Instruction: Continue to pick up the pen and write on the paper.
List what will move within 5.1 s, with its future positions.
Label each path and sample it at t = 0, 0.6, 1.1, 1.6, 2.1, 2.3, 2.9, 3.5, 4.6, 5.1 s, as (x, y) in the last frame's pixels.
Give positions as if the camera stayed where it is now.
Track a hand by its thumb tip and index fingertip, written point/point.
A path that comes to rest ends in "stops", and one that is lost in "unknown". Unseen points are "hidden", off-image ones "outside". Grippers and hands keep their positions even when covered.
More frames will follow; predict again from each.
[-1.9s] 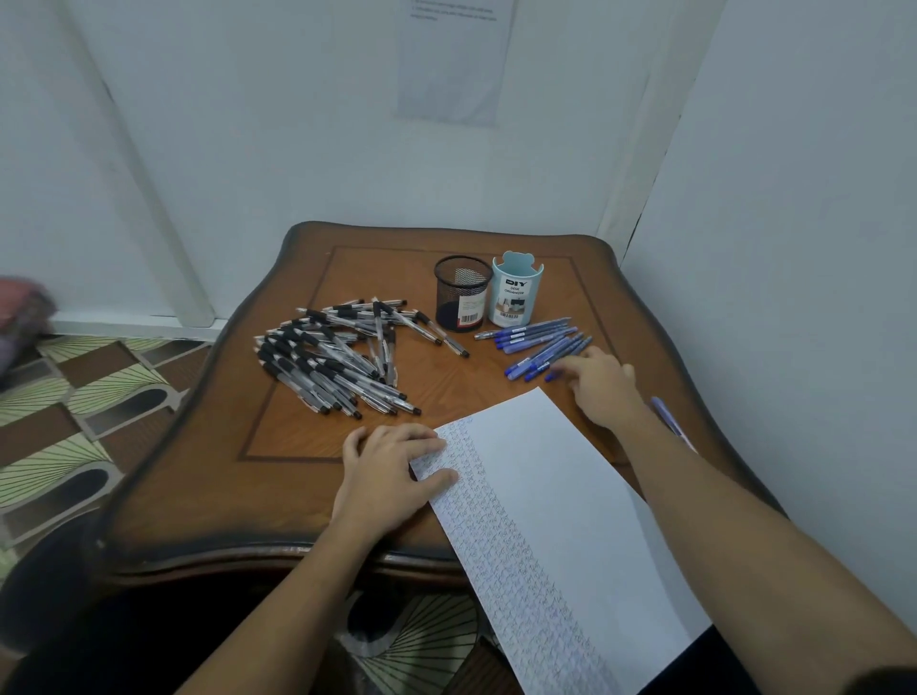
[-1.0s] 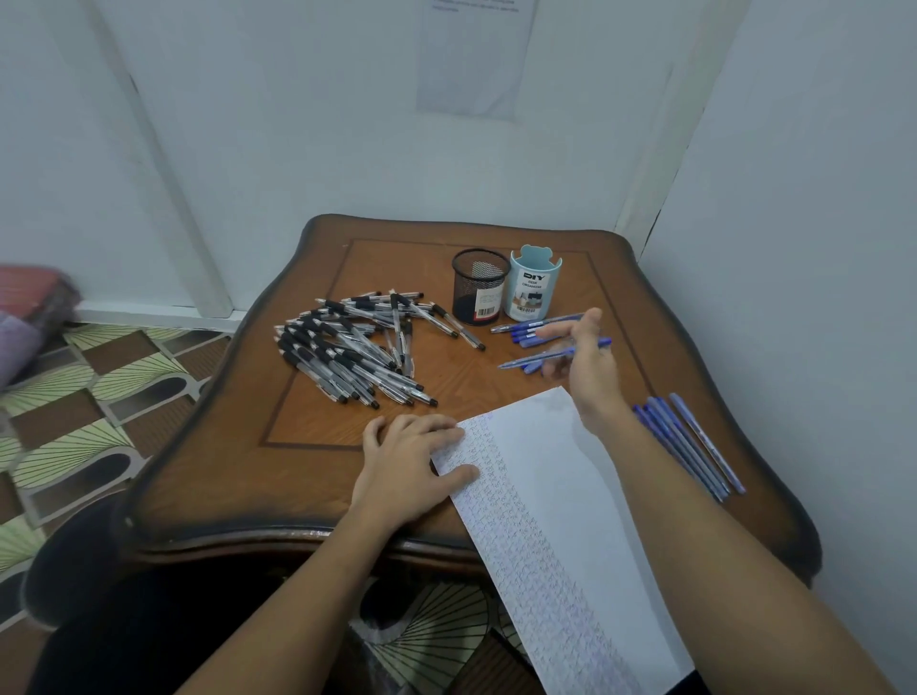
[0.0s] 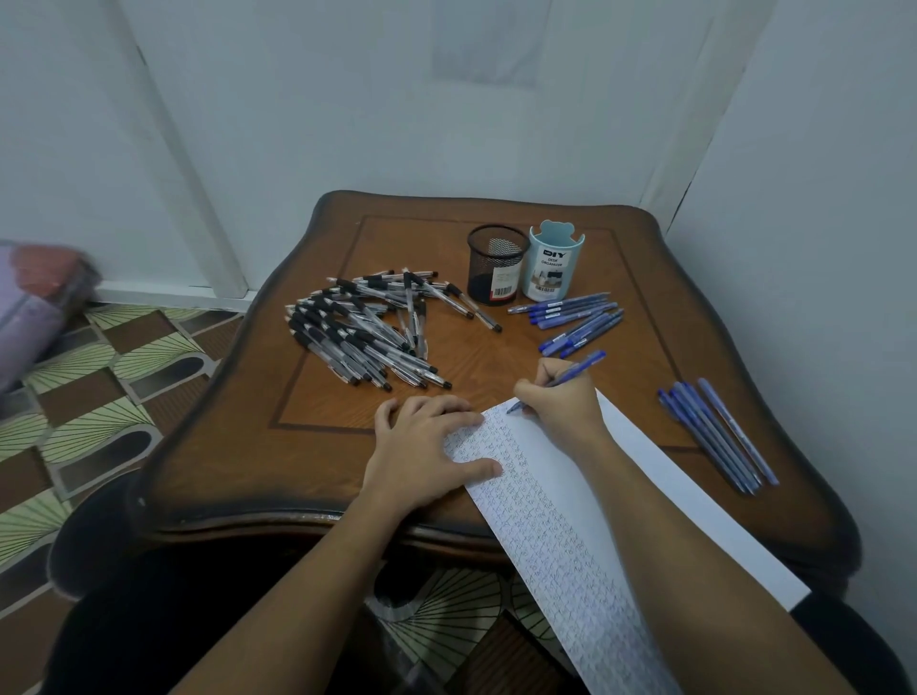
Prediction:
blue ballpoint pen: (556, 383) (558, 380) (557, 382) (559, 382) (558, 382) (559, 381) (569, 367) (738, 390) hidden hidden
right hand: (519, 385)/(537, 395) (523, 384)/(539, 395) (520, 385)/(538, 399) (522, 384)/(538, 397) (522, 384)/(540, 397) (524, 384)/(542, 396) (566, 332)/(553, 348) (725, 387)/(724, 381) (571, 349)/(563, 346) (577, 334)/(572, 334)

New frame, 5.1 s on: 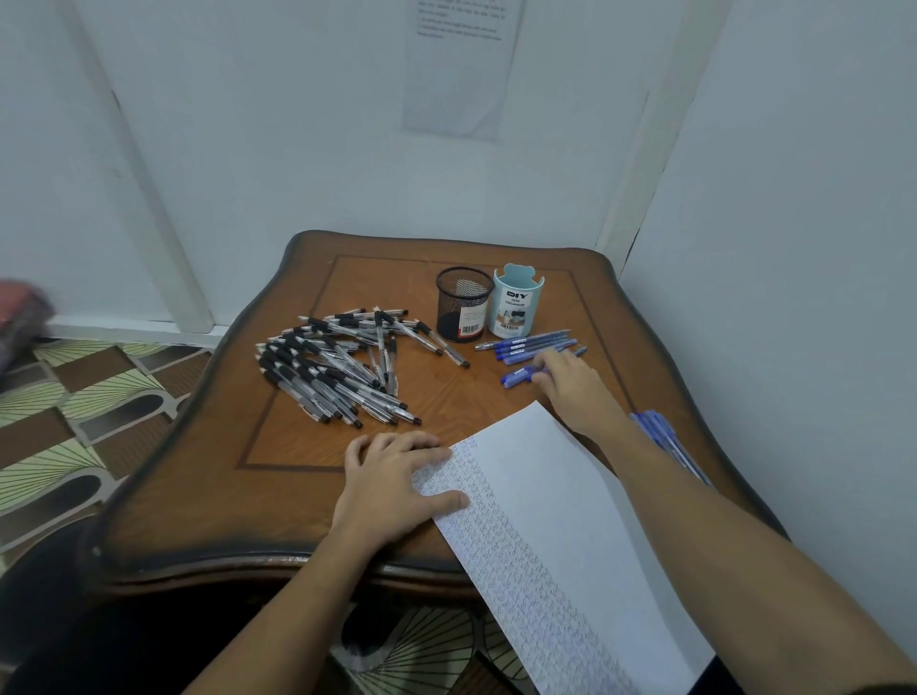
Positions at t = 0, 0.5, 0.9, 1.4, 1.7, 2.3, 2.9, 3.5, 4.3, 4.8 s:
blue ballpoint pen: (556, 365) (563, 362) (529, 403) (522, 411) (518, 416) (515, 418) (520, 416) (522, 415) (526, 402) (569, 401)
right hand: (539, 370)/(535, 370) (538, 338)/(520, 355) (496, 383)/(501, 408) (478, 414)/(500, 429) (478, 421)/(497, 434) (481, 424)/(502, 437) (482, 423)/(501, 435) (485, 421)/(504, 433) (532, 367)/(507, 384) (568, 383)/(551, 385)

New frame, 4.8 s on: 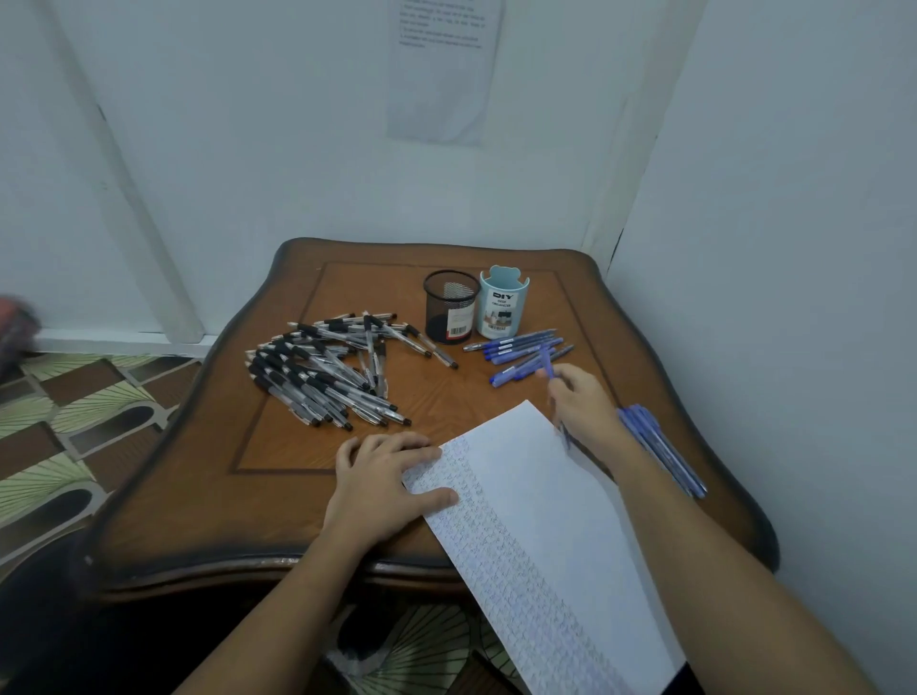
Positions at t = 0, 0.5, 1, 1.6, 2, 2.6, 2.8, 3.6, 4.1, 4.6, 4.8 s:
blue ballpoint pen: (556, 397) (678, 444) hidden hidden hidden hidden hidden hidden hidden hidden hidden
blue ballpoint pen: (545, 361) (545, 361) (545, 361) (547, 372) (544, 359) (528, 379) (516, 392) (510, 416) stops
right hand: (555, 380)/(539, 383) (673, 429)/(663, 428) (609, 381)/(594, 377) (533, 376)/(530, 377) (523, 353)/(519, 363) (553, 340)/(508, 373) (512, 369)/(497, 394) (471, 427)/(490, 440) stops

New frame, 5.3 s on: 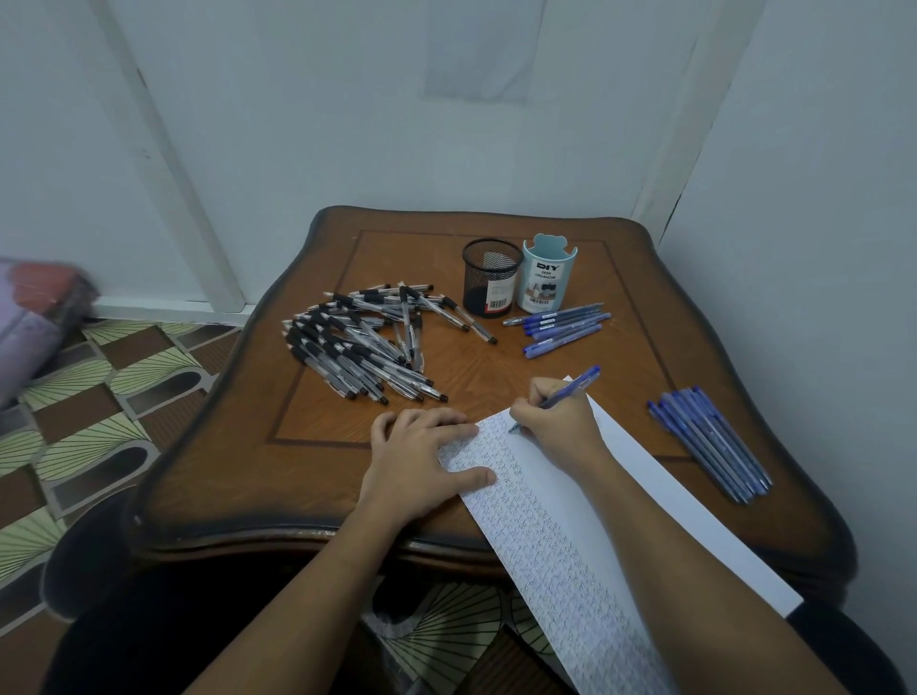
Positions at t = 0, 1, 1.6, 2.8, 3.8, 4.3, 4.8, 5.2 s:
blue ballpoint pen: (556, 398) (565, 385) (632, 370) hidden hidden hidden hidden hidden
light blue ballpoint pen: (565, 342) (565, 342) (565, 342) (565, 346) (588, 375) (604, 378) (558, 404) (555, 405)
translucent blue pen cap: hidden (540, 350) (540, 350) (540, 351) (512, 379) stops
right hand: (515, 404)/(534, 419) (566, 345)/(538, 362) (622, 364)/(618, 352) (556, 353)/(534, 342) (548, 366)/(552, 344) (567, 340)/(536, 372) (511, 404)/(532, 421) (512, 411)/(530, 424)

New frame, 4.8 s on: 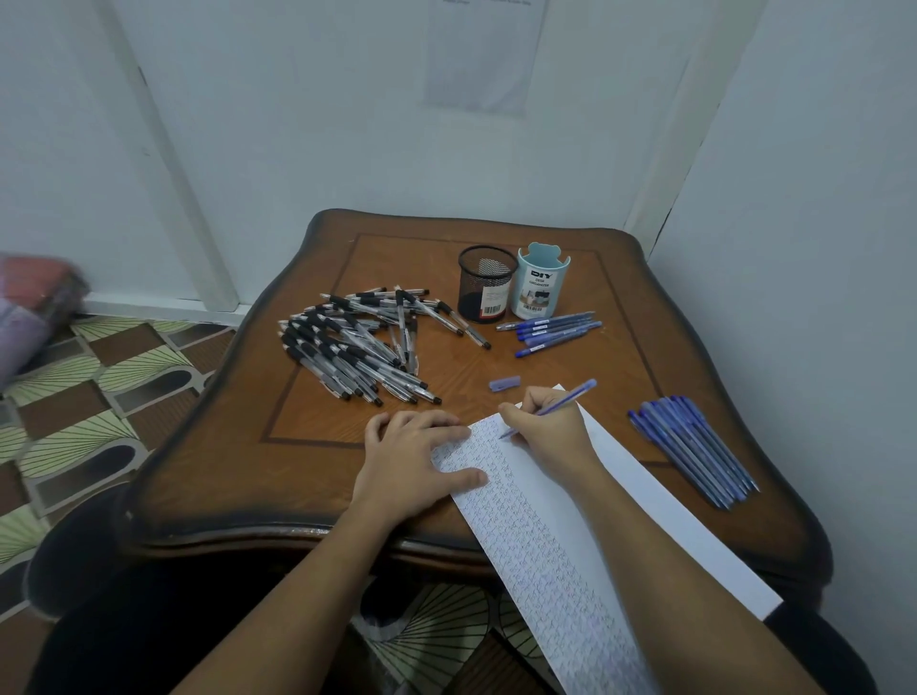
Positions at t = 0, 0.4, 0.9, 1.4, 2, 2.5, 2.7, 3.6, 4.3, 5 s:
light blue ballpoint pen: (549, 408) (546, 410) (554, 409) (549, 410) (553, 408) (590, 385) (554, 384) (508, 433) (515, 424) (499, 427)
translucent blue pen cap: (504, 384) (504, 384) (504, 384) (504, 384) (504, 384) (504, 384) (504, 384) (460, 426) stops
left hand: (491, 473)/(475, 426) (491, 473)/(476, 425) (491, 473)/(475, 425) (491, 473)/(476, 426) (491, 472)/(475, 425) (490, 471)/(475, 426) (487, 467)/(474, 423) (448, 424)/(460, 421) (444, 422)/(456, 425) (443, 414)/(452, 427)
right hand: (503, 408)/(524, 425) (504, 415)/(522, 428) (511, 412)/(525, 426) (509, 416)/(526, 429) (512, 413)/(524, 427) (578, 347)/(536, 380) (528, 366)/(519, 365) (472, 428)/(462, 417) (480, 421)/(485, 428) (493, 421)/(487, 418)

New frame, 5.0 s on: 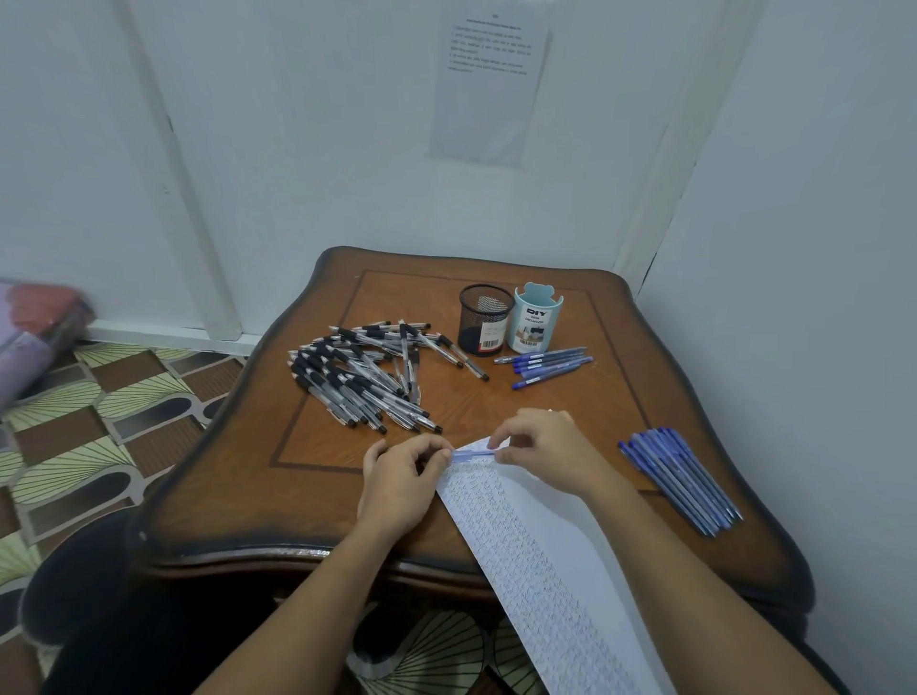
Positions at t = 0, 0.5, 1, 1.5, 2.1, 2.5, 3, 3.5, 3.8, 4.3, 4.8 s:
light blue ballpoint pen: (499, 453) (623, 413) (714, 475) hidden hidden hidden hidden hidden hidden hidden hidden
blue ballpoint pen: (553, 373) (553, 373) (553, 373) (553, 373) (557, 364) (572, 367) (545, 421) (544, 431) stops
translucent blue pen cap: (463, 456) (601, 392) hidden hidden hidden hidden hidden hidden hidden hidden hidden
left hand: (445, 441)/(453, 453) (486, 492)/(472, 457) (494, 498)/(474, 459) (490, 492)/(473, 458) stops
right hand: (492, 448)/(486, 445) (636, 423)/(624, 417) (717, 460)/(707, 459) (562, 390)/(534, 372) (547, 367)/(539, 370) (546, 356)/(542, 364) (514, 398)/(514, 417) (504, 436)/(521, 447) stops

